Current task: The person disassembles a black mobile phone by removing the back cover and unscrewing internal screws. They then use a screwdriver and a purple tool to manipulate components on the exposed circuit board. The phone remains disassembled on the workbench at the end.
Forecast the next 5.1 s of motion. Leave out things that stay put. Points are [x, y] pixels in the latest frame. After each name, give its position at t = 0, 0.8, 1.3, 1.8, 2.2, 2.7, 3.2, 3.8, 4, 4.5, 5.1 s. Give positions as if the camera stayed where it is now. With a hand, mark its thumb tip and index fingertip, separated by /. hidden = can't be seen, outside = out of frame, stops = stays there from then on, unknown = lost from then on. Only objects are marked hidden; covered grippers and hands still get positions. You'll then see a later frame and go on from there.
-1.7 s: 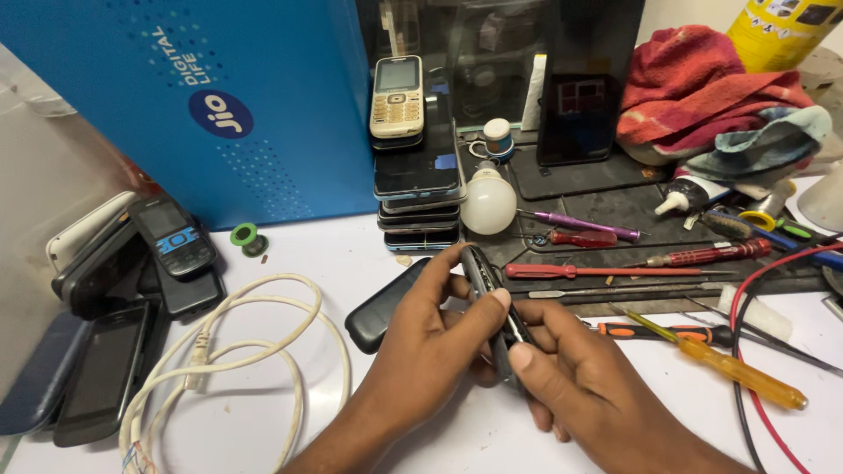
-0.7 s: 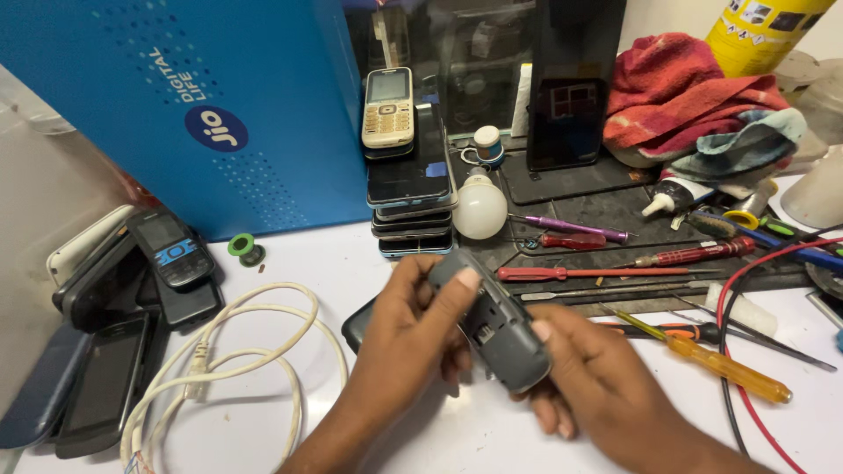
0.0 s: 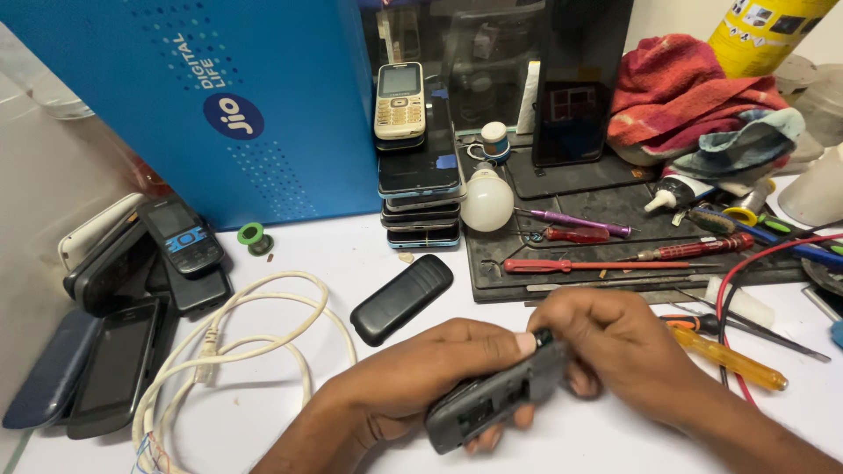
black phone body with blue circuit board: [493, 382] [484, 360] [493, 360] [478, 343] [479, 345] [520, 328] [536, 401] [533, 414] [530, 413] [545, 411] [543, 410]
dark gray phone back housing: [498, 396] [493, 366] [499, 375] [552, 352] [608, 241] [612, 232] stops
left hand: [521, 339]/[536, 387] [495, 286]/[529, 343] [486, 288]/[520, 339] [455, 270]/[510, 293] [459, 266]/[526, 288] [472, 271]/[506, 257] [440, 266]/[450, 241] [458, 310]/[453, 285] [457, 318]/[452, 291] [479, 379]/[482, 345] [477, 378]/[478, 358]
right hand: [556, 309]/[537, 333] [532, 344]/[533, 300] [535, 342]/[534, 320] [608, 293]/[592, 276] [611, 254]/[628, 245] [559, 335]/[565, 285] [568, 439]/[559, 361] [573, 440]/[555, 389] [563, 437]/[548, 397] [556, 431]/[549, 403] [559, 427]/[564, 405]

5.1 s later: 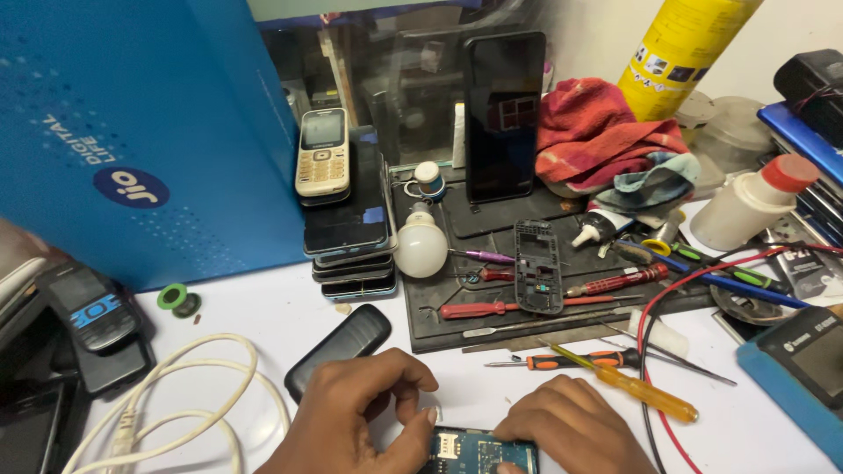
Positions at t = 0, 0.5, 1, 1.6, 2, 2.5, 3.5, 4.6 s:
black phone body with blue circuit board: [479, 454] [470, 460] [470, 460] [470, 460] [470, 460] [477, 460] [473, 451] [458, 458]
purple precision screwdriver: [490, 258] [490, 258] [490, 258] [478, 247] [506, 209] [664, 429] [611, 359] outside
yellow tester screwdriver: [628, 384] [628, 384] [581, 360] [584, 382] stops
left hand: [421, 419]/[422, 396] [412, 398]/[410, 382] [403, 369]/[404, 349] [408, 361]/[411, 344] [407, 359]/[416, 346] [455, 429]/[452, 375] outside/[483, 416] outside/[457, 419]
right hand: [506, 455]/[510, 432] [589, 376]/[594, 392] [588, 360]/[583, 335] [492, 247]/[496, 234] [512, 176]/[518, 170] [668, 359]/[627, 320] [575, 396]/[571, 387] [549, 456]/[569, 453]

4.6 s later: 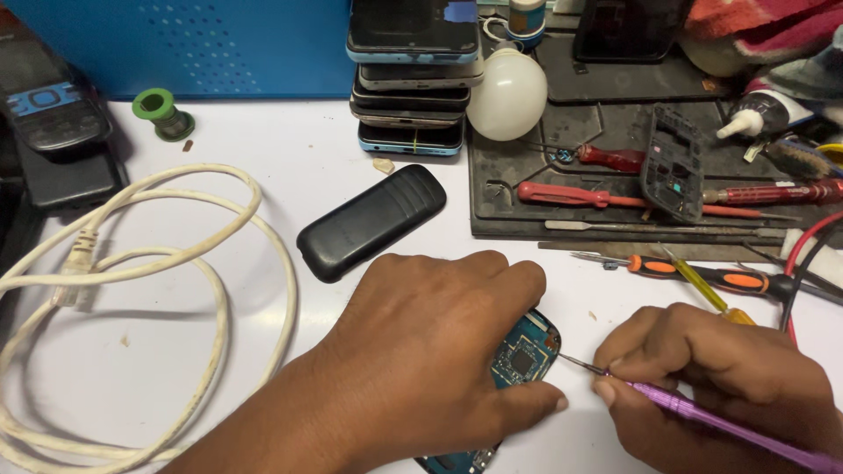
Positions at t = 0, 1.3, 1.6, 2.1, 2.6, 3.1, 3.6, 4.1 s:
black phone body with blue circuit board: [514, 369] [515, 368] [516, 368] [514, 368] [523, 342] [514, 343] [511, 351] [510, 352]
purple precision screwdriver: [718, 423] [710, 424] [712, 422] [706, 424] [738, 367] [726, 319] [702, 347] [703, 350]
left hand: [548, 410]/[508, 326] [548, 410]/[503, 331] [547, 412]/[502, 332] [549, 413]/[502, 330] [530, 388]/[523, 299] [516, 383]/[518, 308] [514, 394]/[510, 331] [514, 388]/[512, 328]
right hand: [603, 387]/[635, 389] [596, 386]/[624, 388] [598, 386]/[624, 389] [594, 389]/[626, 389] [620, 331]/[634, 302] [612, 316]/[607, 292] [598, 351]/[604, 327] [594, 355]/[597, 331]

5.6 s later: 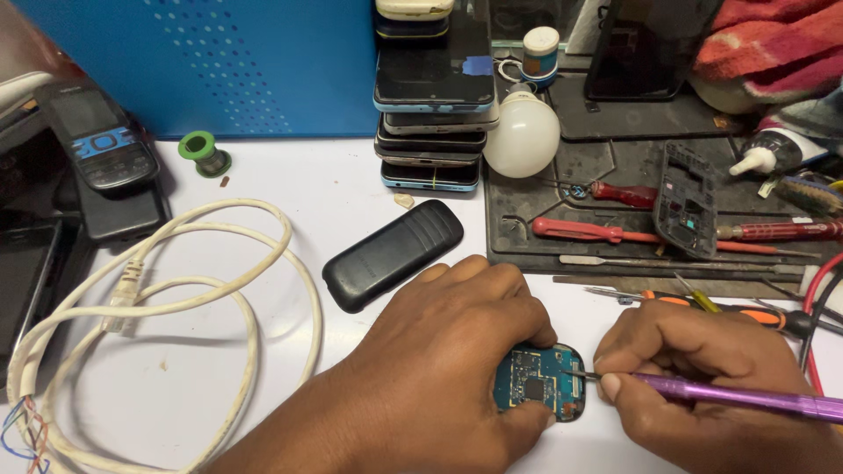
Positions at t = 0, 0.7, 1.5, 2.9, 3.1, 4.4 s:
black phone body with blue circuit board: [529, 382] [530, 383] [531, 382] [526, 409] stops
purple precision screwdriver: [724, 395] [724, 398] [726, 390] [720, 422] [719, 425] [715, 440]
left hand: [531, 417]/[531, 361] [531, 418]/[530, 364] [539, 420]/[535, 350] [509, 391]/[539, 340] stops
right hand: [616, 396]/[621, 375] [611, 396]/[619, 371] [617, 387]/[623, 357] [608, 422]/[635, 400] [608, 425]/[633, 403] [594, 421]/[628, 409]

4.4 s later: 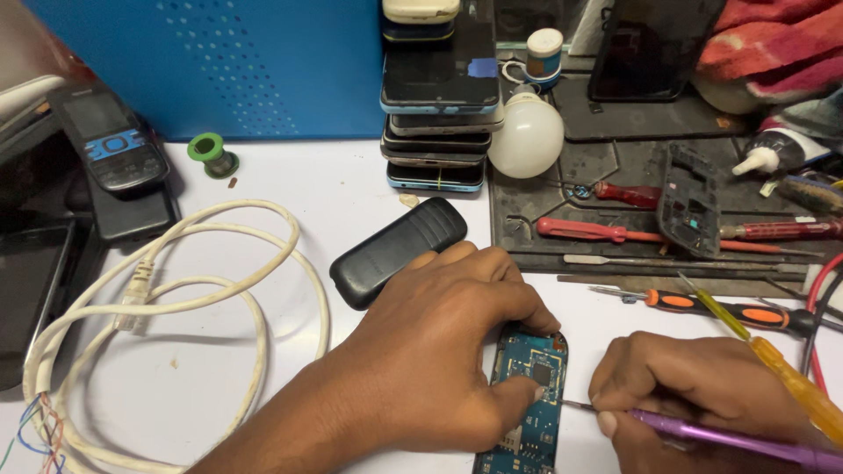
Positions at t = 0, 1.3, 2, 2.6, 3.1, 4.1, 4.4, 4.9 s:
purple precision screwdriver: [718, 437] [583, 324] [612, 308] stops
orange and black screwdriver: [714, 308] [714, 308] [714, 308] [714, 308] [689, 295] [842, 359] [740, 401] [740, 428]
left hand: [512, 392]/[537, 340] [529, 359]/[521, 253] [521, 343]/[513, 252] [517, 327]/[511, 241] [515, 329]/[513, 242] [515, 346]/[518, 305] [529, 383]/[521, 314] [523, 385]/[522, 313]
right hand: [598, 419]/[631, 407] [580, 352]/[596, 332] [727, 258]/[724, 236] [760, 250]/[756, 222] [659, 310]/[652, 274] [728, 334]/[730, 320] [643, 389]/[627, 357] [630, 409]/[631, 382]

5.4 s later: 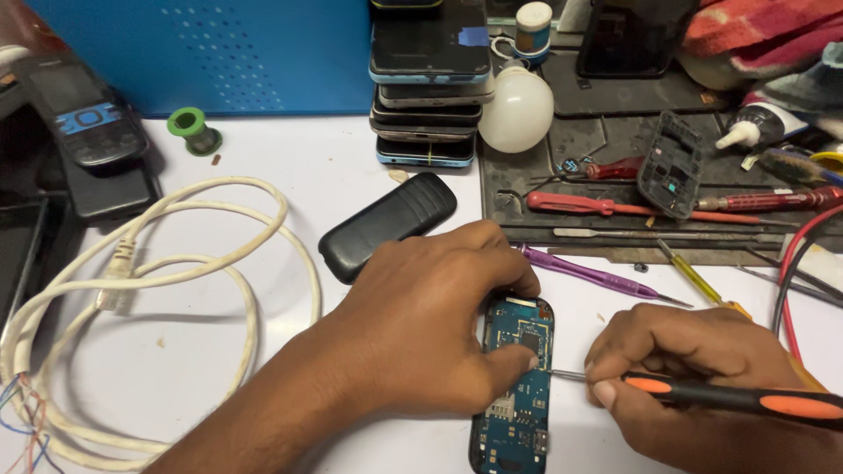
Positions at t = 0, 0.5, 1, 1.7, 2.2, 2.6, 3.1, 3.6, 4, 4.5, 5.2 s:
left hand: [513, 366]/[516, 306] [511, 367]/[514, 309] [509, 367]/[512, 308] [509, 368]/[512, 309] [506, 368]/[512, 312] [508, 369]/[511, 311] [504, 363]/[517, 296] [501, 374]/[521, 292] [512, 366]/[542, 267] [506, 374]/[538, 301] [503, 378]/[535, 302]
right hand: [605, 403]/[617, 375] [601, 402]/[612, 379] [602, 402]/[613, 379] [607, 400]/[620, 377] [609, 403]/[619, 379] [612, 405]/[621, 378] [603, 395]/[600, 364] [595, 412]/[612, 385] [610, 380]/[611, 355] [602, 397]/[605, 377] [606, 394]/[606, 376]

